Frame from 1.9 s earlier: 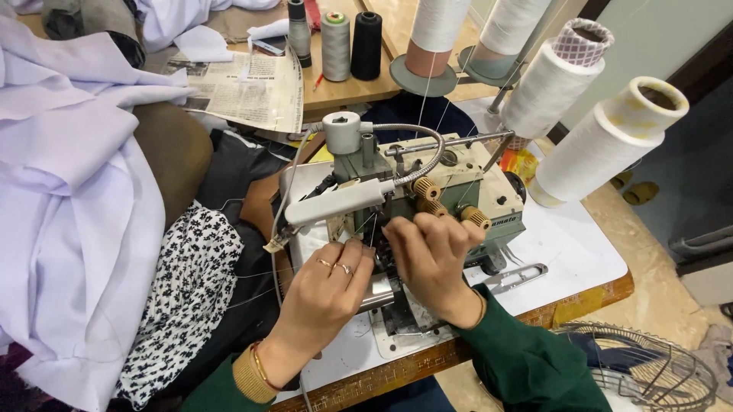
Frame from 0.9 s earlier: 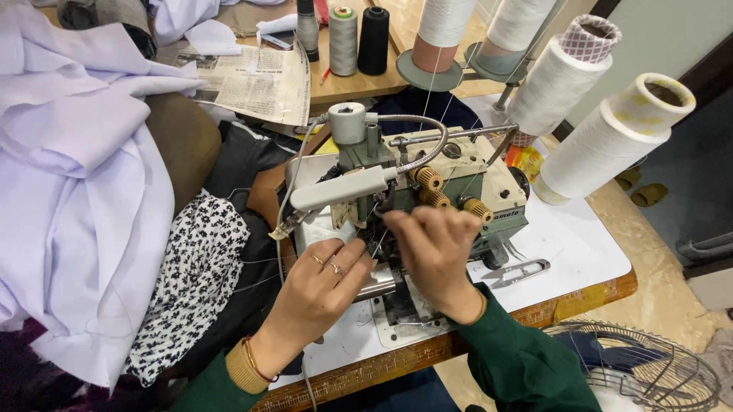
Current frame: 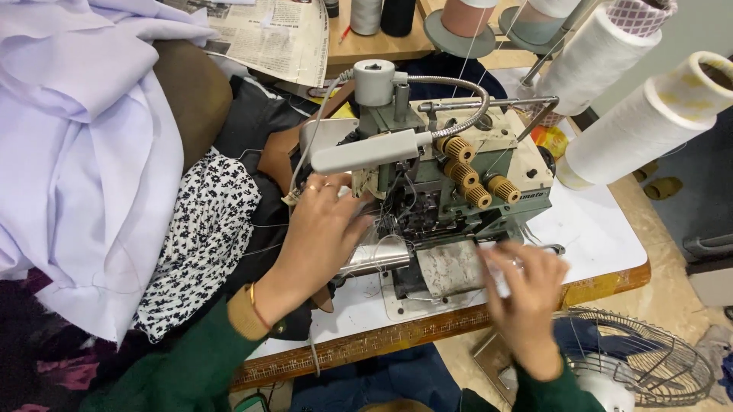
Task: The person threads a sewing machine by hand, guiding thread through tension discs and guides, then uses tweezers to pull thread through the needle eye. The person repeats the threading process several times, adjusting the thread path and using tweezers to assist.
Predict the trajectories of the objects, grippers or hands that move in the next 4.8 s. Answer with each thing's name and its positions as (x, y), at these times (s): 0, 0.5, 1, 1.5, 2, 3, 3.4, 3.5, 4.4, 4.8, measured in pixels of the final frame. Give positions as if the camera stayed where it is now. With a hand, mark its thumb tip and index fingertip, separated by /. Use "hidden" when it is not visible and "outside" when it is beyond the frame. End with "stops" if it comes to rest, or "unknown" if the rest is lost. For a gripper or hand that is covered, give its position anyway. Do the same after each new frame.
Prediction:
metal thread snips: (547, 248) (531, 264) (398, 243) (548, 260) (592, 266) (404, 266) (583, 234) (591, 231) (582, 245) (582, 245)
white sewing thread: (373, 229) (362, 229) (365, 231) (371, 228) (286, 256) (373, 244) (358, 237) (374, 223) (400, 211) (392, 207)
left hand: (371, 218)/(366, 208) (343, 222)/(339, 225) (349, 235)/(348, 235) (356, 243)/(346, 235) (173, 335)/(144, 325) (380, 273)/(369, 288) (333, 251)/(327, 222) (366, 237)/(358, 216) (401, 227)/(389, 232) (387, 225)/(377, 228)
right hand: (482, 259)/(486, 246) (535, 276)/(538, 259) (401, 254)/(418, 239) (529, 261)/(542, 255) (568, 264)/(582, 263) (398, 268)/(413, 256) (583, 245)/(581, 235) (600, 244)/(592, 235) (440, 251)/(443, 230) (408, 202)/(414, 204)

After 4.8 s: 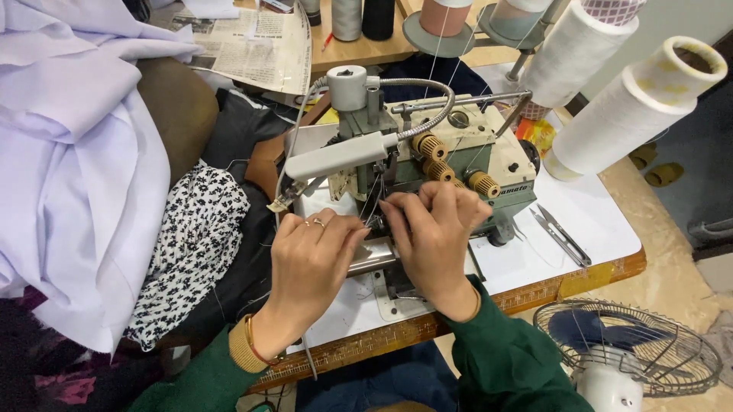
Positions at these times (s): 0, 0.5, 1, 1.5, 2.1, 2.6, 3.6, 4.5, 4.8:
white sewing thread: (371, 209) (361, 207) (367, 206) (375, 213) (379, 214) (390, 214) (386, 222) (404, 228) (406, 227)
left hand: (366, 227)/(357, 230) (348, 217)/(344, 224) (355, 227)/(351, 234) (355, 225)/(347, 232) (356, 224)/(352, 219) (379, 194)/(371, 192) (373, 182)/(364, 196) stops
right hand: (388, 204)/(394, 206) (390, 266)/(399, 268) (388, 203)/(393, 204) (397, 194)/(401, 202) (382, 241)/(382, 247) (388, 252)/(391, 259) (395, 269)/(399, 272) (418, 266)/(421, 269) (428, 267)/(429, 271)

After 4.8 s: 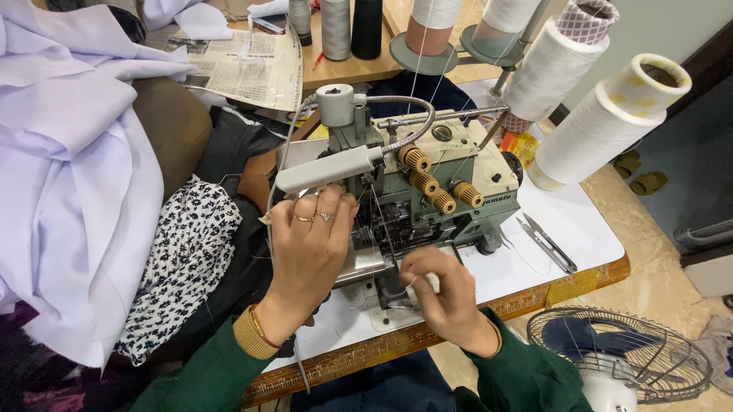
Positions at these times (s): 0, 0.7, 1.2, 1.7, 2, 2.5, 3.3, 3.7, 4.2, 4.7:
long metal tweezers: hidden hidden hidden hidden hidden hidden hidden hidden (593, 251) (428, 237)
white sewing thread: (386, 235) (376, 243) (378, 242) (373, 235) (373, 236) (369, 227) (347, 240) (353, 238) (349, 243) (360, 222)
left hand: (352, 195)/(345, 202) (353, 196)/(346, 201) (369, 210)/(363, 223) (330, 243)/(329, 255) (297, 237)/(310, 236) (386, 253)/(364, 239) (335, 278)/(326, 287) (343, 292)/(330, 305) (328, 286)/(326, 291) (365, 299)/(354, 296)
right hand: (409, 274)/(410, 277) (396, 285)/(398, 288) (393, 285)/(394, 286) (388, 288)/(391, 290) (390, 288)/(391, 291) (369, 328)/(369, 322) (535, 245)/(542, 240) (502, 232)/(501, 224) (557, 235)/(565, 223) (411, 238)/(410, 217)

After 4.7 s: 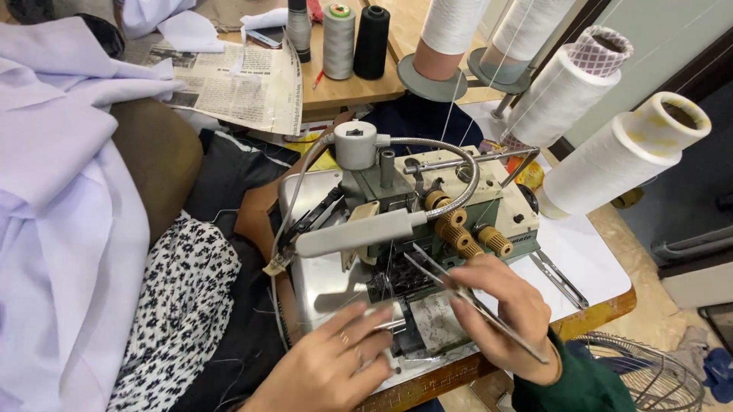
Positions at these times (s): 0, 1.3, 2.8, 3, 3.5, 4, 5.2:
long metal tweezers: (475, 303) (433, 315) (463, 274) (464, 273) (468, 274) (489, 317) (464, 292)
white sewing thread: (386, 272) (398, 257) (400, 253) (400, 254) (406, 253) (383, 267) (409, 252)
left hand: (395, 365)/(383, 361) (398, 313)/(394, 272) (392, 270)/(381, 263) (391, 265)/(387, 269) (406, 278)/(391, 274) (401, 295)/(396, 301) (402, 258)/(387, 262)
right hand: (454, 302)/(453, 279) (409, 279)/(414, 280) (454, 277)/(452, 273) (452, 274)/(451, 271) (455, 276)/(456, 271) (482, 327)/(488, 312) (449, 289)/(461, 280)

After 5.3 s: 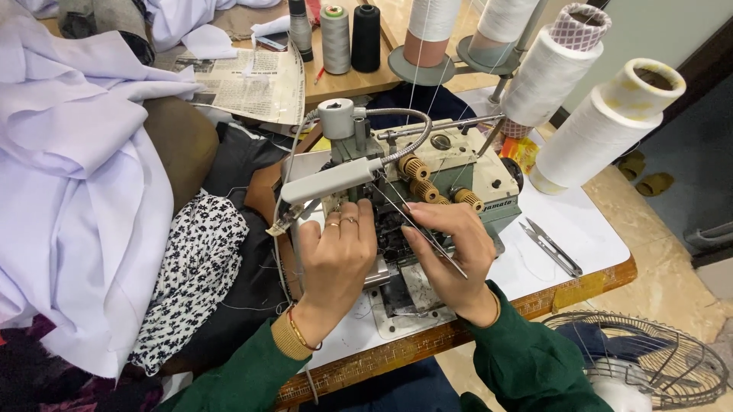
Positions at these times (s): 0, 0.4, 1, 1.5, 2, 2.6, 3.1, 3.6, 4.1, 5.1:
long metal tweezers: (423, 230) (427, 232) (416, 235) (401, 223) (398, 219) (408, 225) (420, 255) (542, 247) stops
white sewing thread: (373, 193) (370, 209) (363, 204) (362, 207) (359, 206) (363, 199) (370, 192) (358, 196) (353, 206) (346, 226)
left hand: (367, 200)/(361, 205) (378, 227)/(362, 225) (363, 212)/(360, 221) (363, 221)/(356, 224) (361, 226)/(353, 226) (354, 220)/(353, 213) (360, 199)/(358, 203) (337, 221)/(340, 230) (340, 234)/(340, 239) (321, 257)/(309, 244)
right hand: (405, 224)/(412, 213) (410, 228)/(417, 218) (397, 235)/(402, 225) (395, 240)/(378, 231) (394, 236)/(378, 229) (396, 234)/(388, 230) (404, 257)/(403, 255) (600, 234)/(559, 215) (519, 150)/(520, 176) (502, 154)/(513, 177)

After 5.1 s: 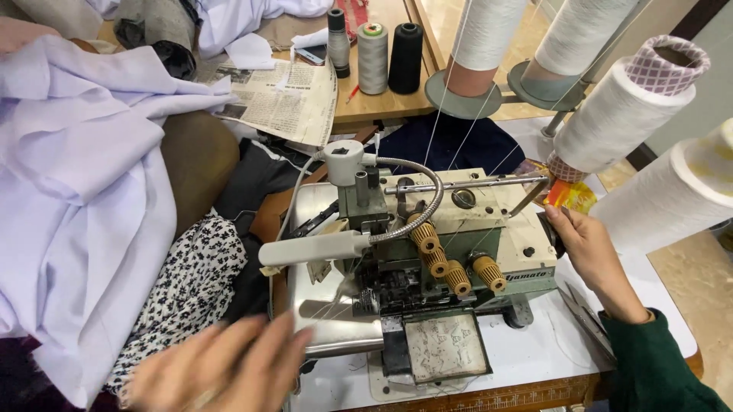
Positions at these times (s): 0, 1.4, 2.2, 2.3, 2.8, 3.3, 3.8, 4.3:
long metal tweezers: (583, 325) hidden outside (554, 367) (460, 312) (455, 297) (415, 278) (427, 290)
white sewing thread: (338, 295) (369, 252) (369, 248) (370, 249) (372, 247) (370, 246) (367, 253) (361, 274)
black sewing machine handwheel: (552, 232) (553, 234) (559, 276) stops
left hand: (304, 328)/(289, 315) (352, 255)/(348, 258) (358, 244)/(345, 266) (354, 241)/(346, 267) (350, 250)/(348, 258) (350, 253)/(344, 261) (354, 256)/(344, 262) (364, 301)/(338, 289)
right hand: (549, 210)/(559, 239) (554, 253)/(562, 266) outside/(604, 373) (551, 396)/(528, 358) (425, 310)/(436, 308) (420, 293)/(435, 296) (404, 283)/(418, 286) (416, 306)/(434, 320)

